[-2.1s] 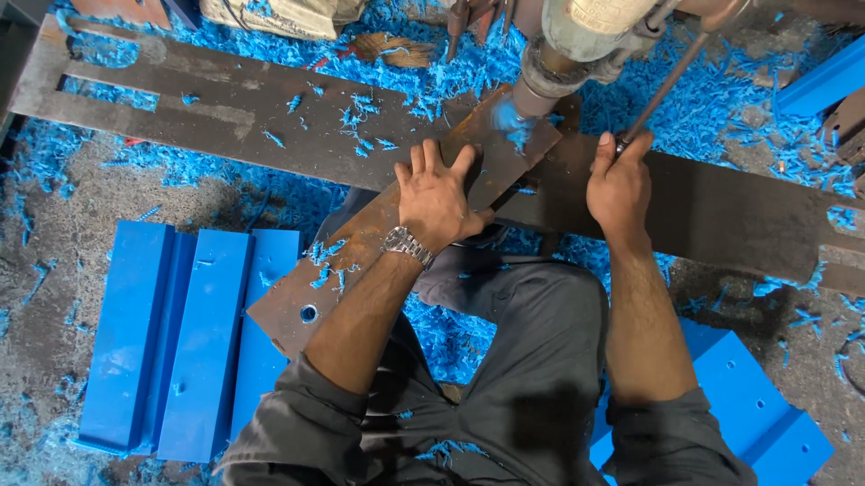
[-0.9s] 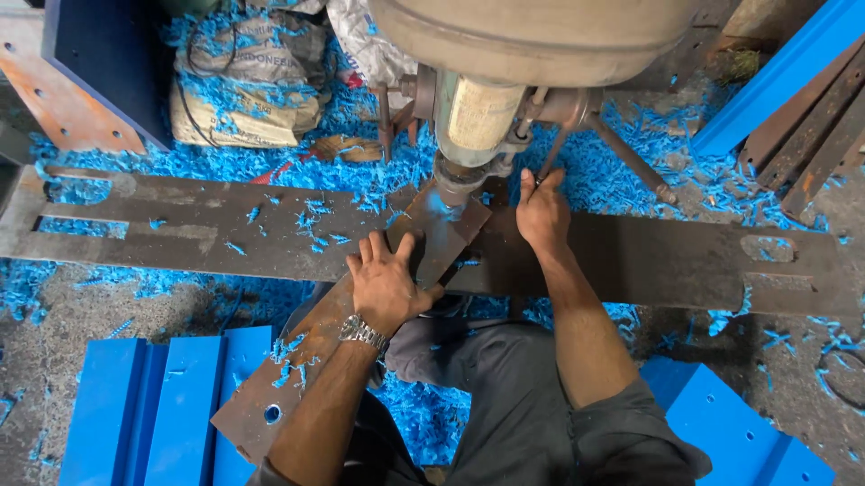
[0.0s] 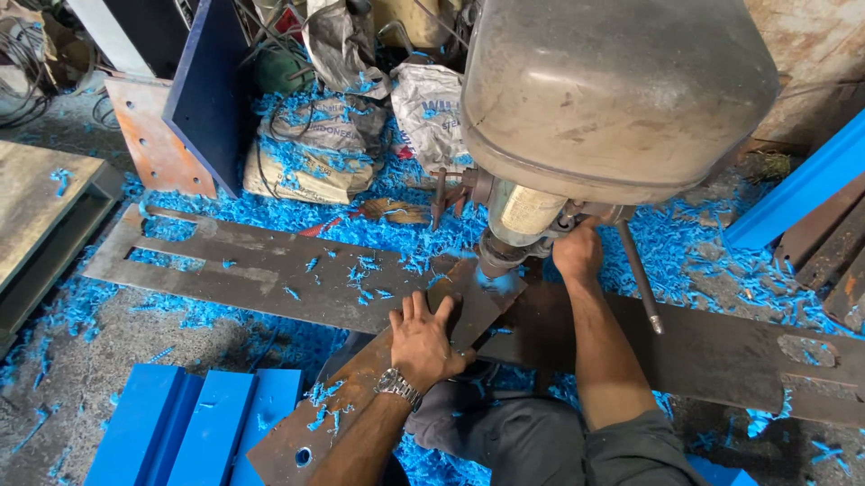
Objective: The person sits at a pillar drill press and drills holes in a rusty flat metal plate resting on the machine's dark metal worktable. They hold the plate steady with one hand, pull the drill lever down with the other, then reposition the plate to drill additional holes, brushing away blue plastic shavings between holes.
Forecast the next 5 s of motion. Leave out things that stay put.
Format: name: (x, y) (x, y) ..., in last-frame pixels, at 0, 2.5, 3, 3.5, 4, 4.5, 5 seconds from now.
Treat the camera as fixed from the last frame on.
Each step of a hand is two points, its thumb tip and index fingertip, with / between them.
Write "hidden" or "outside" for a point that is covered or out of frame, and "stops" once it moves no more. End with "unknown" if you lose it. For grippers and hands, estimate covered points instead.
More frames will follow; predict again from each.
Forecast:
rusty flat metal plate: (385, 371) (403, 356) (398, 358) (395, 354) (398, 357) (400, 354) (391, 383)
metal drill press feed lever: (601, 223) hidden (664, 177) (646, 195) (631, 227) (645, 207) (583, 263)
left hand: (472, 357)/(453, 295) (479, 352)/(459, 291) (475, 348)/(455, 291) (467, 349)/(455, 289) (473, 351)/(456, 290) (477, 352)/(460, 289) (469, 377)/(455, 315)

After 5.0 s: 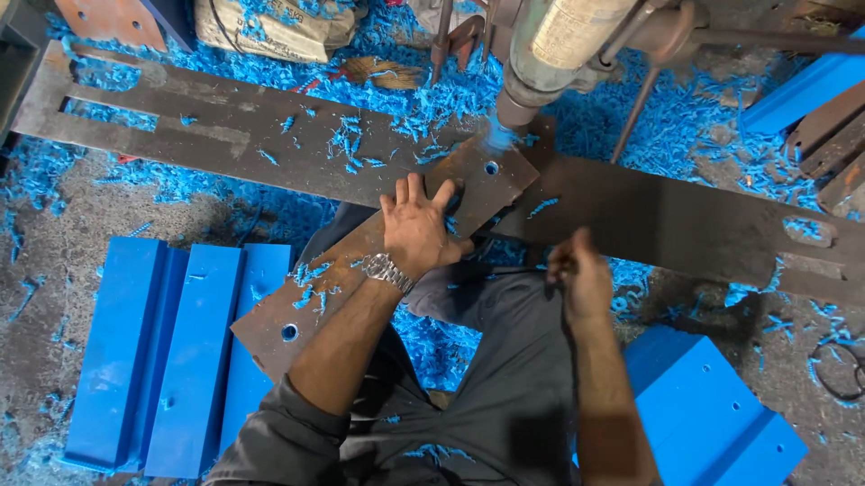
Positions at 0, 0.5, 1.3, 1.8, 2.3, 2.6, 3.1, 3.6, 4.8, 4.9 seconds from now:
rusty flat metal plate: (385, 254) (380, 339) (426, 397) (423, 431) (444, 407) (437, 412) (429, 311) (426, 315) (471, 337) (468, 338)
blue plastic block: hidden hidden hidden hidden outside outside (433, 447) (493, 461) (730, 477) (734, 477)
left hand: (467, 247)/(453, 182) (454, 369)/(465, 303) (482, 468)/(532, 417) outside/(531, 446) (513, 479)/(557, 413) outside/(559, 424) (486, 363)/(533, 311) (487, 358)/(510, 309) (540, 409)/(553, 370) (539, 408)/(550, 370)
right hand: (586, 233)/(560, 253) (515, 296)/(488, 277) (603, 390)/(584, 374) (587, 408)/(582, 399) (613, 369)/(624, 397) (622, 379)/(601, 379) (510, 443)/(520, 394) (491, 480)/(465, 416) (666, 449)/(724, 474) (673, 446)/(727, 481)

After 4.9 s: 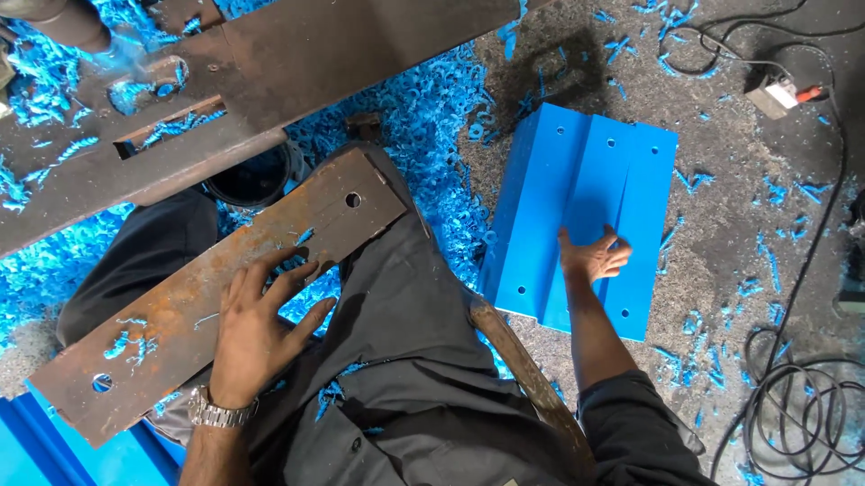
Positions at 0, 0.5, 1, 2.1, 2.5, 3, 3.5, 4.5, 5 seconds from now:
rusty flat metal plate: (224, 294) (242, 274) (242, 274) (231, 307) (310, 316) (270, 349) (274, 352) (371, 198) (304, 292)
blue plastic block: (597, 223) (347, 395) stops
blue plastic block: outside outside outside outside outside outside outside (139, 454) outside
left hand: (327, 304)/(311, 265) (140, 408)/(133, 409) (286, 444)/(301, 433) (75, 437)/(57, 423) (107, 468)/(96, 455) (155, 453)/(80, 484) outside (279, 408)/(250, 333) (215, 444)/(201, 444)
right hand: (561, 233)/(611, 227) (492, 246)/(497, 247) (442, 208)/(447, 205) (386, 191)/(406, 179) (460, 191)/(479, 183) (319, 370)/(239, 306) (319, 372)/(236, 314) (437, 297)/(425, 191) (351, 326)/(281, 262)

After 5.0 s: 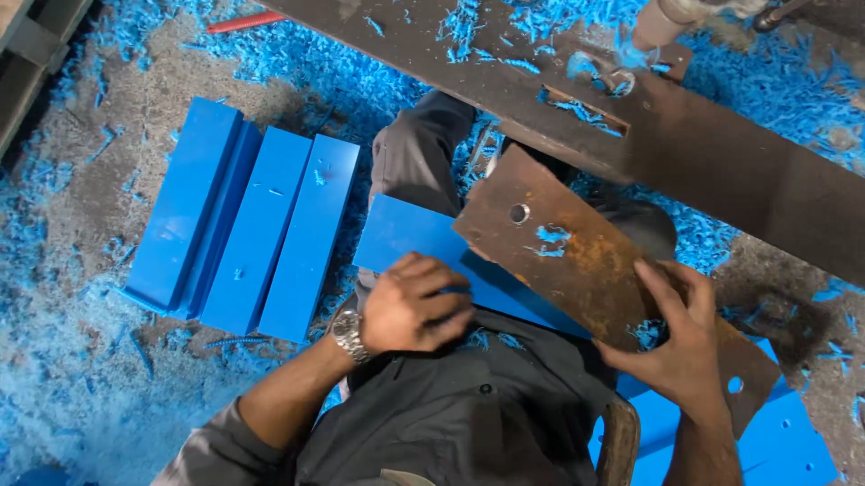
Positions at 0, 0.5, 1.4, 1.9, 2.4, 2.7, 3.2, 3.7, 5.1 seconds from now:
rusty flat metal plate: (608, 290) (534, 276) (530, 277) (530, 270) (525, 260) (527, 257) (503, 264) (446, 202) (436, 184)
blue plastic block: (487, 281) (521, 306) hidden hidden hidden hidden hidden hidden hidden
metal drill press feed lever: (784, 14) (784, 14) (784, 14) (784, 14) (784, 14) (784, 14) (784, 14) (784, 14) outside
left hand: (466, 316)/(461, 307) (366, 229)/(366, 207) (370, 236)/(364, 215) (373, 229)/(367, 211) (483, 267)/(474, 209) (638, 445)/(675, 460) (517, 318)/(565, 253) (449, 259)/(484, 173) (487, 226)/(521, 150)
right hand: (602, 340)/(636, 264) (518, 320)/(528, 246) (516, 319)/(521, 248) (516, 315)/(521, 242) (530, 316)/(551, 251) (721, 283)/(763, 264) (655, 311)/(648, 318) (599, 203)/(602, 195) outside

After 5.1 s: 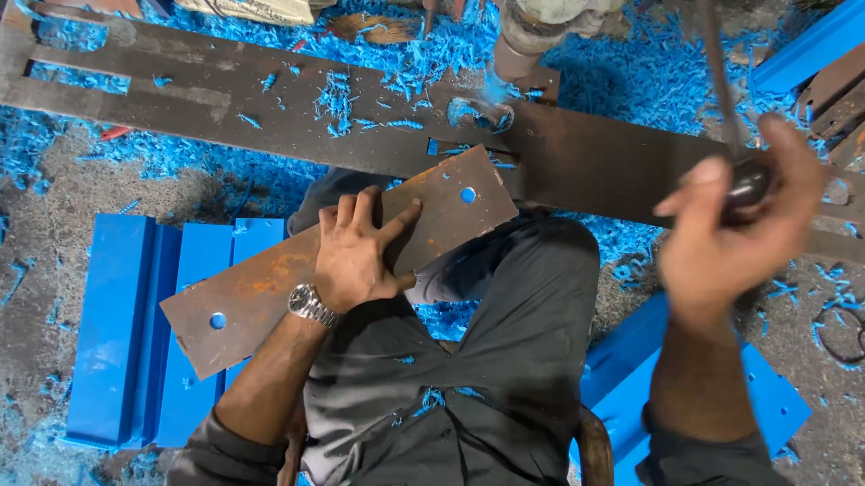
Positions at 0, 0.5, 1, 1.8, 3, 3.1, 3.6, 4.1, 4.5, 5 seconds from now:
rusty flat metal plate: (341, 259) (380, 193) (391, 190) (379, 192) stops
metal drill press feed lever: (723, 88) (764, 54) (797, 27) (690, 85) (656, 76) stops
left hand: (407, 282)/(418, 204) (447, 213)/(451, 129) (455, 206)/(448, 118) (470, 187)/(452, 107) (468, 184)/(456, 100) stops

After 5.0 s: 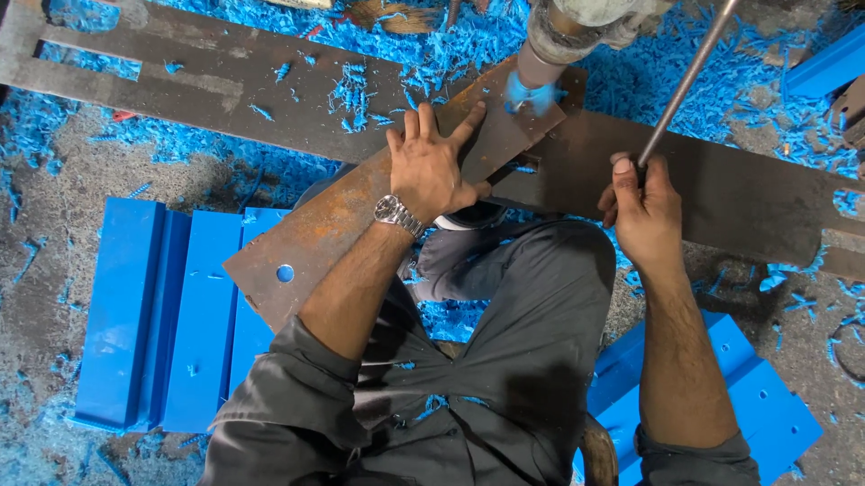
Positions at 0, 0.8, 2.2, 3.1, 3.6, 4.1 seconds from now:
metal drill press feed lever: (688, 81) (685, 80) (682, 68) (680, 50) (685, 42) (693, 26)
left hand: (482, 194)/(480, 101) (485, 198)/(480, 104) (490, 196)/(443, 91) stops
right hand: (619, 161)/(614, 167) (618, 151)/(633, 159) (616, 121)/(642, 121) (620, 85)/(658, 83) (627, 70)/(677, 61) (625, 51)/(684, 28)

